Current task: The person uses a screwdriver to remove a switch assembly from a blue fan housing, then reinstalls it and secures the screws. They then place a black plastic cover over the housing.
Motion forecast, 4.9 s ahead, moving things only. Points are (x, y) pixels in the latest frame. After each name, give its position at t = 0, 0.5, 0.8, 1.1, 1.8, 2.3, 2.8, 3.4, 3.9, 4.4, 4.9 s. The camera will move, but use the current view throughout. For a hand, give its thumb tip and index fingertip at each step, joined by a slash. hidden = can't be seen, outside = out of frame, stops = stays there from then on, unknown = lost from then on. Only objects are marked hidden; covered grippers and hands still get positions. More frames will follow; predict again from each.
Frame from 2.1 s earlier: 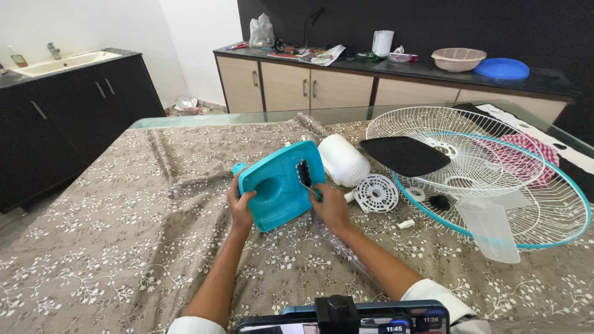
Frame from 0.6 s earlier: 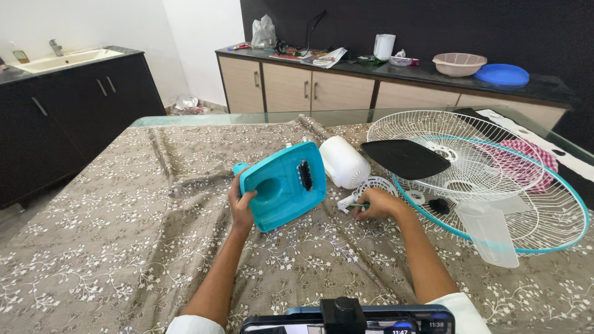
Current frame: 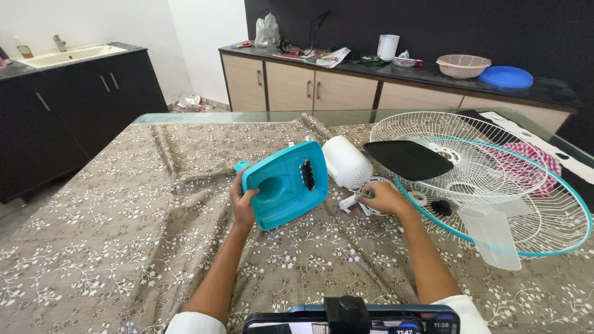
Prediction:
green-handled screwdriver: (363, 194) (358, 170) (325, 167) (316, 166) (323, 168) (321, 165) (318, 166) (317, 166) (321, 166) (319, 169) (324, 168)
left hand: (256, 193)/(256, 168) (255, 189)/(254, 167) (255, 189)/(254, 166) (254, 182)/(253, 166) stops
right hand: (356, 201)/(363, 199) (351, 176)/(358, 163) (326, 175)/(324, 162) (320, 173)/(316, 156) (326, 172)/(324, 166) (323, 170)/(322, 162) (319, 168)/(319, 165) (320, 176)/(310, 167) (319, 162)/(326, 163) (315, 170)/(317, 166) (318, 164)/(326, 167)

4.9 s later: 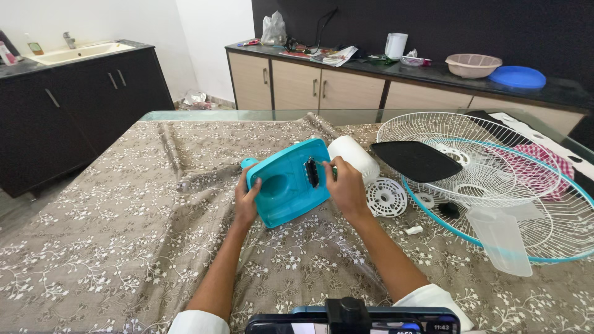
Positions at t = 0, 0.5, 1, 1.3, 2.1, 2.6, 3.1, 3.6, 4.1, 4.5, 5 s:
right hand: (324, 164)/(332, 167) (323, 168)/(323, 161) (326, 166)/(329, 161) (325, 169)/(323, 163) (325, 171)/(320, 165) (327, 162)/(329, 163) (325, 170)/(320, 157) (327, 170)/(327, 166) (333, 171)/(333, 163) (319, 168)/(322, 161) (317, 166)/(320, 162)

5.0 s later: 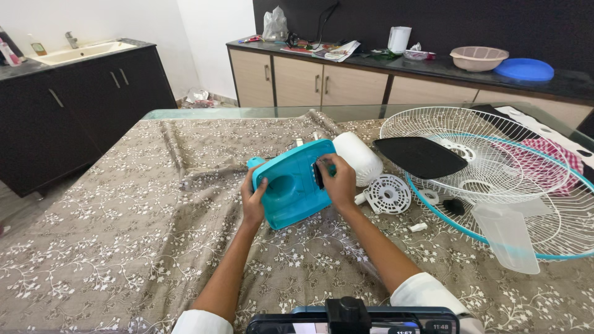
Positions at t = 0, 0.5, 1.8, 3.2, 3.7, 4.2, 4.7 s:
green-handled screwdriver: (329, 169) (323, 169) (369, 195) (338, 179) (355, 168) (343, 179) (329, 196)
black switch assembly with white buttons: (317, 174) (319, 175) (315, 172) (322, 171) (331, 169) (328, 167) (312, 183)
left hand: (265, 177)/(267, 165) (265, 176)/(267, 166) (259, 176)/(261, 166) (260, 175)/(262, 166) (255, 172)/(255, 164) (293, 184)/(288, 177) (308, 189)/(303, 178)
right hand: (319, 163)/(322, 159) (328, 170)/(324, 156) (369, 217)/(371, 212) (327, 179)/(331, 167) (337, 178)/(337, 167) (333, 175)/(334, 159) (322, 190)/(317, 174)

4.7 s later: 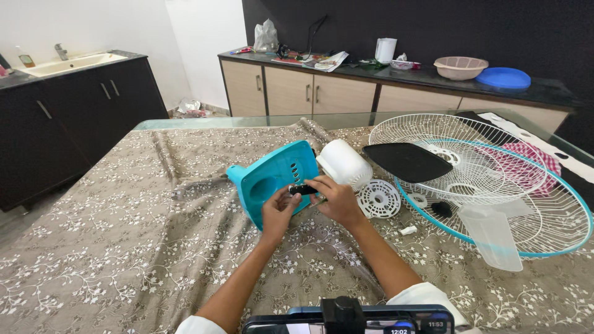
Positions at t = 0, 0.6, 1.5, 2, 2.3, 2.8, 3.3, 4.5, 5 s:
green-handled screwdriver: (318, 201) (324, 206) (317, 229) stops
black switch assembly with white buttons: (303, 189) (287, 183) (303, 188) (300, 189) (302, 189) (301, 189) (301, 189) (302, 195) (303, 196)
left hand: (298, 195)/(294, 184) (279, 189)/(279, 184) (297, 201)/(293, 182) (292, 200)/(291, 180) (292, 200)/(290, 182) (290, 199)/(289, 184) (291, 199)/(289, 181) (298, 206)/(296, 185) (299, 205)/(297, 189)
right hand: (312, 196)/(307, 180) (320, 219)/(323, 213) (311, 197)/(310, 175) (309, 199)/(309, 180) (313, 198)/(309, 178) (310, 199)/(310, 178) (315, 197)/(310, 178) (311, 203)/(304, 183) (311, 204)/(303, 185)

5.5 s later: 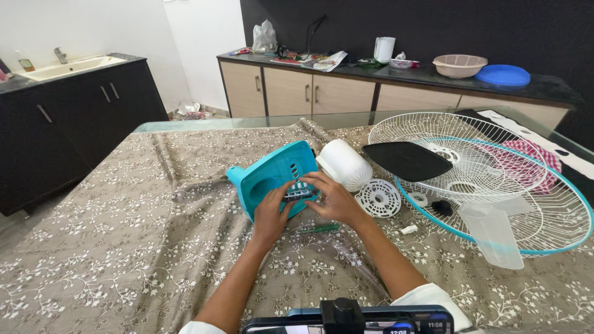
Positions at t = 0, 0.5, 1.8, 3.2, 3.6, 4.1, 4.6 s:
black switch assembly with white buttons: (299, 192) (303, 173) (306, 176) (299, 175) stops
left hand: (295, 202)/(293, 181) (275, 187)/(265, 176) (244, 181)/(247, 182) (248, 177)/(245, 176) (249, 177)/(245, 176) (254, 180)/(246, 176) (255, 180)/(244, 175)
right hand: (305, 205)/(300, 179) (310, 186)/(308, 175) (309, 185)/(313, 175) (311, 192)/(305, 176) (321, 195)/(306, 175) (304, 195)/(306, 176) (304, 193)/(306, 176)

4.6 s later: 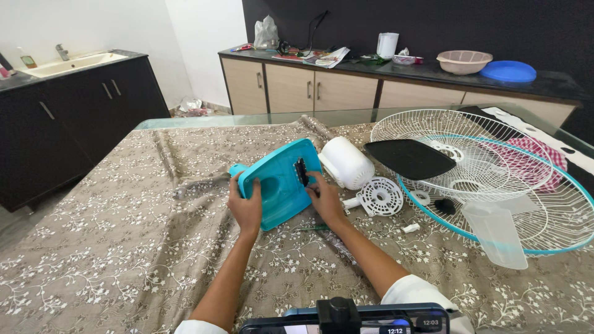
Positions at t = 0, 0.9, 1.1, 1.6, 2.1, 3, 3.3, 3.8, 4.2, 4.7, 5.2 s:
black switch assembly with white buttons: (301, 172) (301, 172) (301, 172) (300, 172) (300, 172) (302, 173) (304, 174) (312, 177) stops
small metal screw: hidden hidden hidden hidden hidden (321, 175) (316, 174) (315, 163) (312, 161) stops
left hand: (256, 177)/(245, 173) (255, 179)/(245, 174) (254, 178)/(245, 174) (254, 179)/(247, 175) (254, 178)/(245, 174) (250, 178)/(246, 175) (253, 178)/(251, 178) (262, 182)/(259, 183) stops
right hand: (306, 190)/(308, 174) (330, 194)/(333, 192) (362, 215)/(365, 217) (355, 216)/(353, 212) (362, 218)/(362, 215) (327, 181)/(322, 177) (319, 177)/(316, 172) (317, 165)/(316, 160) (314, 163)/(312, 158) stops

